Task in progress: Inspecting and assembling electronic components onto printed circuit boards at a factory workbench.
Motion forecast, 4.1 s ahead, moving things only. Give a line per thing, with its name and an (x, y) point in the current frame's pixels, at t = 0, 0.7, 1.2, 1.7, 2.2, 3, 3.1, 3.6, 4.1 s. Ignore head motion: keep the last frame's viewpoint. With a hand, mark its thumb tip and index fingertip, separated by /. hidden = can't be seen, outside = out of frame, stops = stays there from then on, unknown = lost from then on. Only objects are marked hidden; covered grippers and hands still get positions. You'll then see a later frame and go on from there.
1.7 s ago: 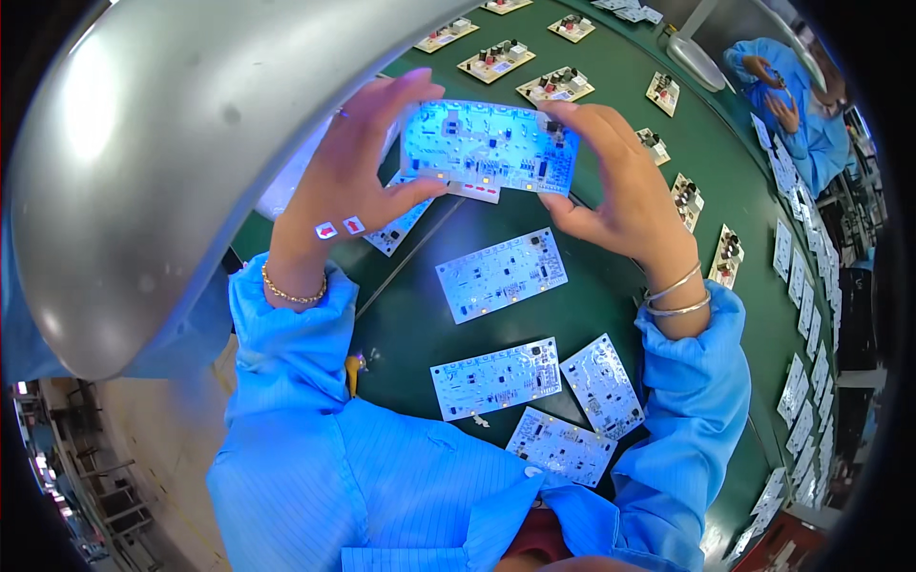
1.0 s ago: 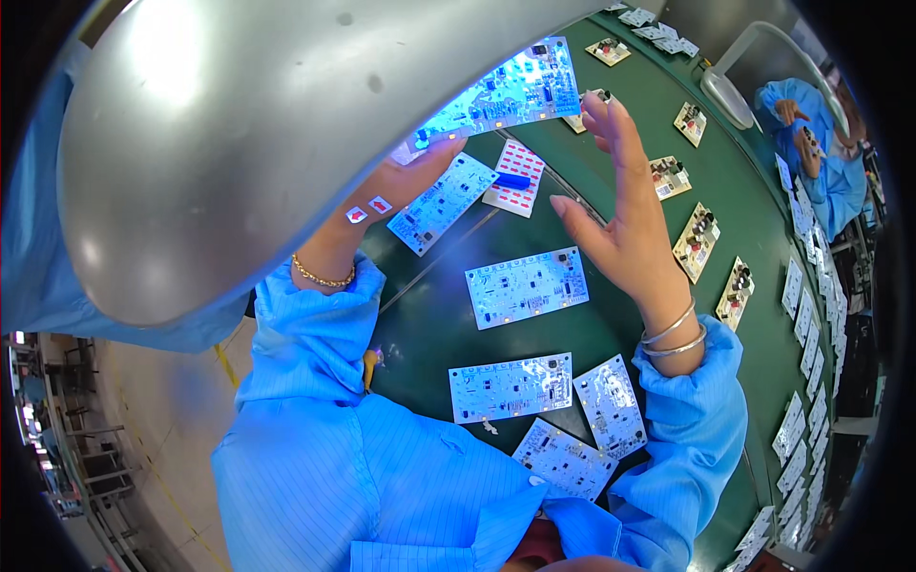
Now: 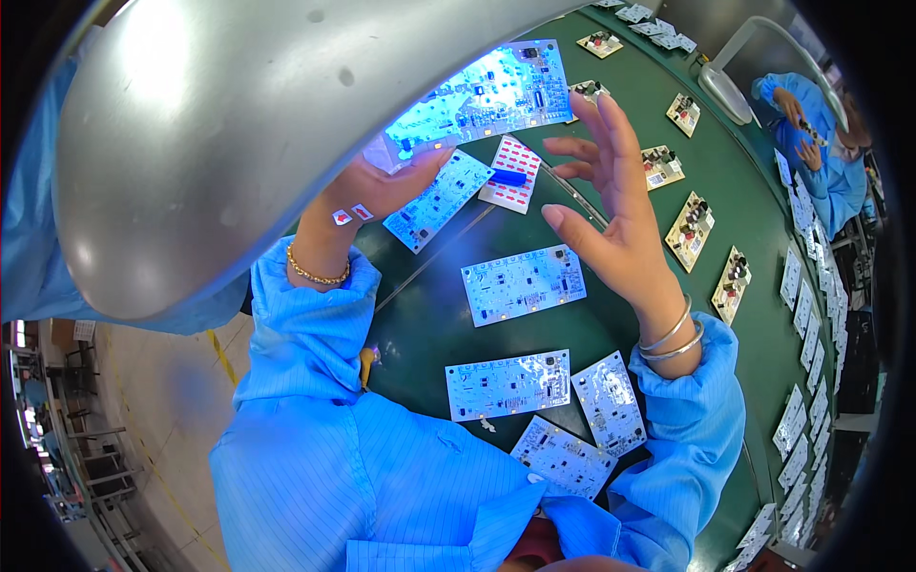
printed circuit board: (478, 100) (521, 102) (449, 70) (509, 131) (542, 151) (727, 206) stops
printed circuit board: hidden hidden hidden hidden hidden (788, 310) (786, 310) (644, 153) (479, 100)
left hand: (429, 136)/(360, 35) (434, 145)/(352, 35) (448, 138)/(382, 31) (431, 81)/(470, 108) (444, 99)/(478, 134) (449, 170)/(453, 139) (452, 168)/(455, 139) (475, 181)/(477, 84) (464, 149)/(429, 35)
right hand: (552, 213)/(600, 92) (575, 216)/(608, 94) (565, 141)/(578, 86) (600, 126)/(582, 142) (627, 140)/(610, 156) (767, 274)/(777, 284) (775, 298)/(792, 313) (667, 203)/(708, 144) (539, 153)/(568, 59)

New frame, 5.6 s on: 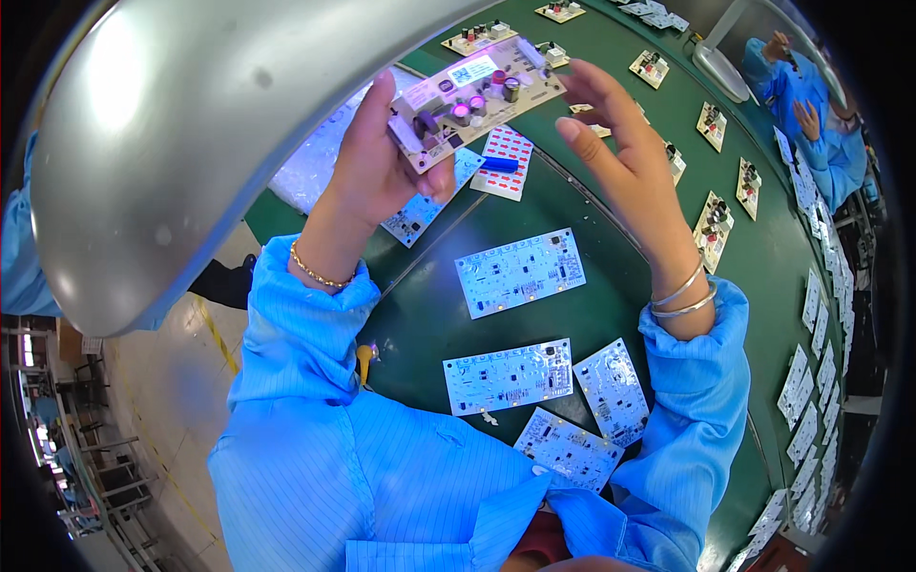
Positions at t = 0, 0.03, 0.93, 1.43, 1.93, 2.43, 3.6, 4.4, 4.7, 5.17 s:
printed circuit board: (477, 100) (480, 100) (639, 179) (752, 262) (742, 258) (730, 252) stops
printed circuit board: (429, 197) (429, 197) (441, 199) (438, 112) (430, 79) (445, 100) (469, 146) stops
printed circuit board: (520, 272) (520, 272) (520, 272) (520, 272) (520, 272) (520, 272) (465, 113) (474, 96) (478, 100) (488, 115)
left hand: (378, 70)/(462, 121) (379, 70)/(464, 122) (480, 177)/(450, 143) (429, 147)/(408, 74) (426, 133)/(362, 40) (427, 145)/(368, 50) (434, 147)/(428, 64) (440, 137)/(379, 59) (446, 139)/(382, 67) (453, 144)/(388, 93)
right hand: (565, 127)/(572, 66) (569, 126)/(574, 65) (670, 229)/(705, 149) (746, 281)/(777, 269) (727, 283)/(757, 250) (741, 274)/(771, 251) (703, 297)/(709, 279) (705, 300)/(711, 282) stops

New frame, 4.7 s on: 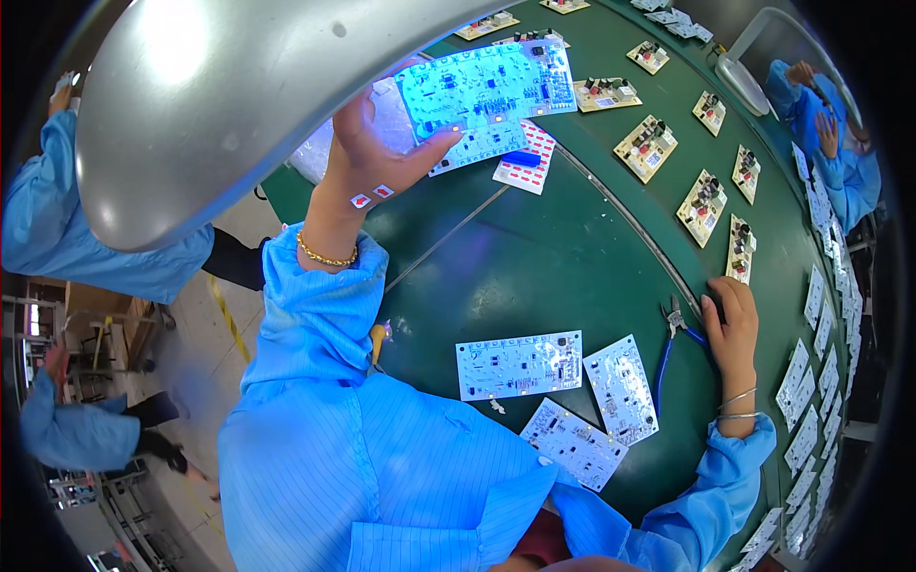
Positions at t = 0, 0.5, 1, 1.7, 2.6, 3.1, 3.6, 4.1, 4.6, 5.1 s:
printed circuit board: (487, 87) (495, 98) (503, 122) (600, 234) (582, 219) (578, 218) (579, 220) (730, 205) (767, 214) (763, 215)
left hand: (456, 129)/(400, 53) (463, 134)/(404, 75) (464, 150)/(388, 105) (534, 160)/(575, 211) (571, 223)/(574, 193) (568, 221)/(572, 197) (552, 212)/(568, 172) (523, 278)/(541, 257) (511, 396)/(540, 383) (516, 363)/(539, 357)
right hand: (709, 299)/(717, 283) (710, 301)/(717, 285) (711, 303)/(719, 287) (647, 288)/(709, 191) (611, 252)/(612, 191) (610, 250)/(607, 201) (614, 251)/(616, 203) (720, 231)/(766, 212) (757, 212)/(784, 231) (796, 285)/(815, 291)

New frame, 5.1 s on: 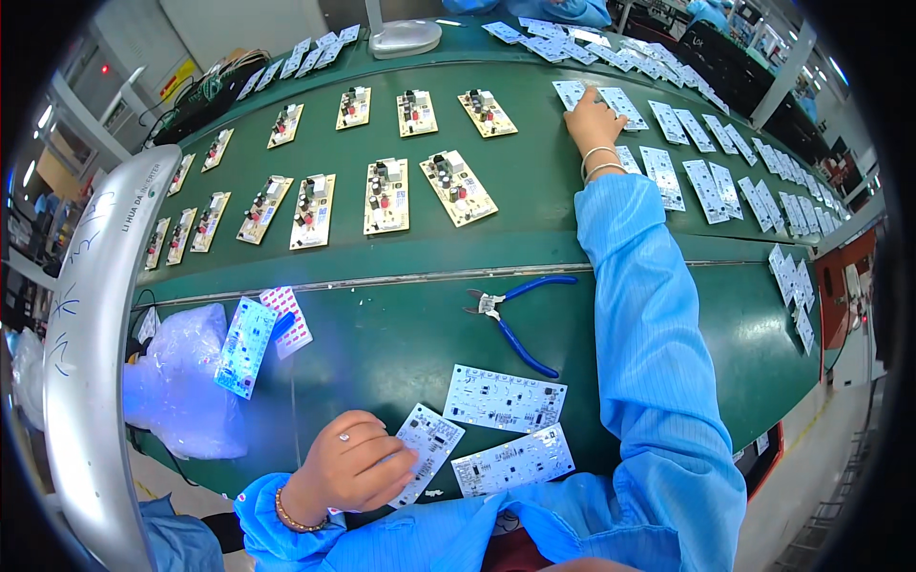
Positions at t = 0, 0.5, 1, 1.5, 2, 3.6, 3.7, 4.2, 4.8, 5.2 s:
printed circuit board: (577, 100) (363, 224) (344, 342) (238, 329) (215, 316) (258, 301) (265, 299) (307, 298) (360, 298) (525, 101)
left hand: (405, 470)/(409, 455) (307, 386)/(259, 342) (325, 391)/(278, 337) (247, 372)/(186, 360) (235, 365)/(146, 365) (225, 348)/(268, 322) (228, 347)/(273, 322) (251, 336)/(312, 316) (254, 351)/(322, 333) (251, 376)/(312, 368)
right hand: (568, 111)/(588, 92) (399, 242)/(377, 193) (398, 347)/(362, 324) (396, 307)/(356, 270) (409, 303)/(383, 291) (420, 314)/(383, 290) (419, 314)/(381, 285) (369, 251)/(341, 226) (402, 221)/(378, 221) (541, 103)/(542, 104)

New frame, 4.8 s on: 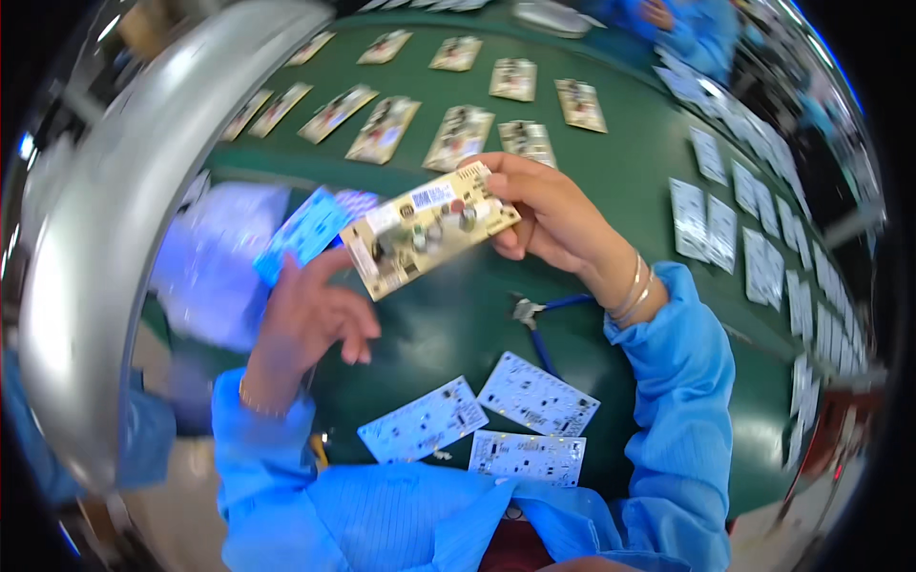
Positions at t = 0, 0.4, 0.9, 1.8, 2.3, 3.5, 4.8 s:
printed circuit board: (429, 227) (636, 113) (629, 126) stops
printed circuit board: (688, 219) (688, 219) (685, 215) (454, 266) (331, 159) (334, 160) (371, 161)
left hand: (287, 243)/(368, 252) (275, 268)/(347, 282) (322, 296)/(360, 300) (408, 293)/(404, 223) (311, 219)/(220, 166) (319, 221)/(218, 159) (298, 189)/(354, 194)
right hand: (506, 166)/(475, 158) (651, 122)/(650, 123) (666, 227)/(694, 200) (501, 292)/(481, 226) (523, 258)/(511, 214) (537, 264)/(524, 233) (552, 257)/(545, 219)

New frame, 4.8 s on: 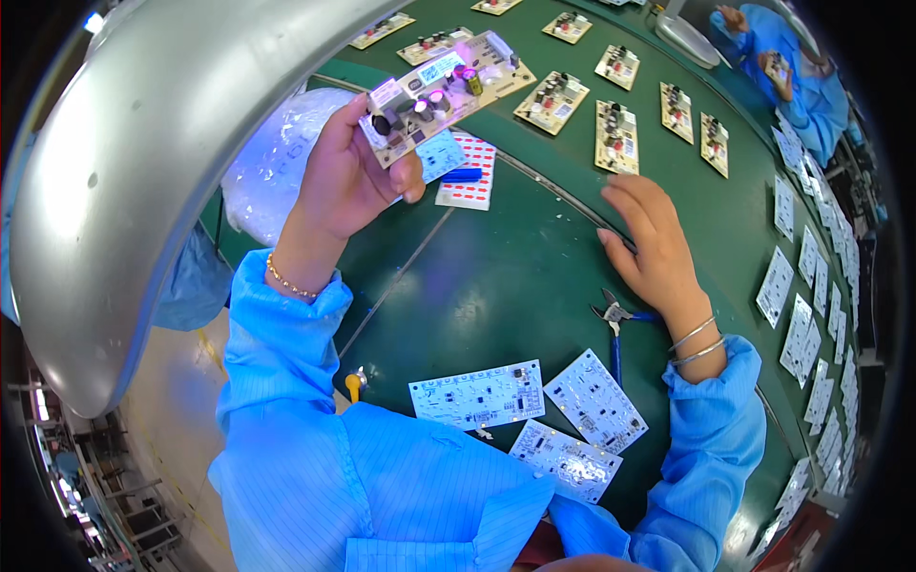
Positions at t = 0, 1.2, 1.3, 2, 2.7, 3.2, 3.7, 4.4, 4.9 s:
printed circuit board: (445, 96) (673, 177) stops
printed circuit board: (774, 285) (770, 277) (770, 278) (475, 134) (416, 74) (407, 68) (465, 120) (450, 123) (543, 161)
left hand: (363, 98)/(419, 112) (465, 381)/(502, 329) (465, 378)/(502, 329) (443, 177)/(434, 77) (396, 126)/(336, 52) (412, 116)/(358, 41) (391, 95)/(442, 124) (395, 105)/(427, 131) (458, 160)/(546, 179)
right hand: (608, 237)/(610, 194) (748, 271)/(784, 261) (751, 279)/(786, 270) (526, 173)/(509, 89) (466, 152)/(506, 42) (494, 147)/(518, 52) (522, 144)/(547, 61) (496, 178)/(542, 64) (605, 115)/(535, 103)

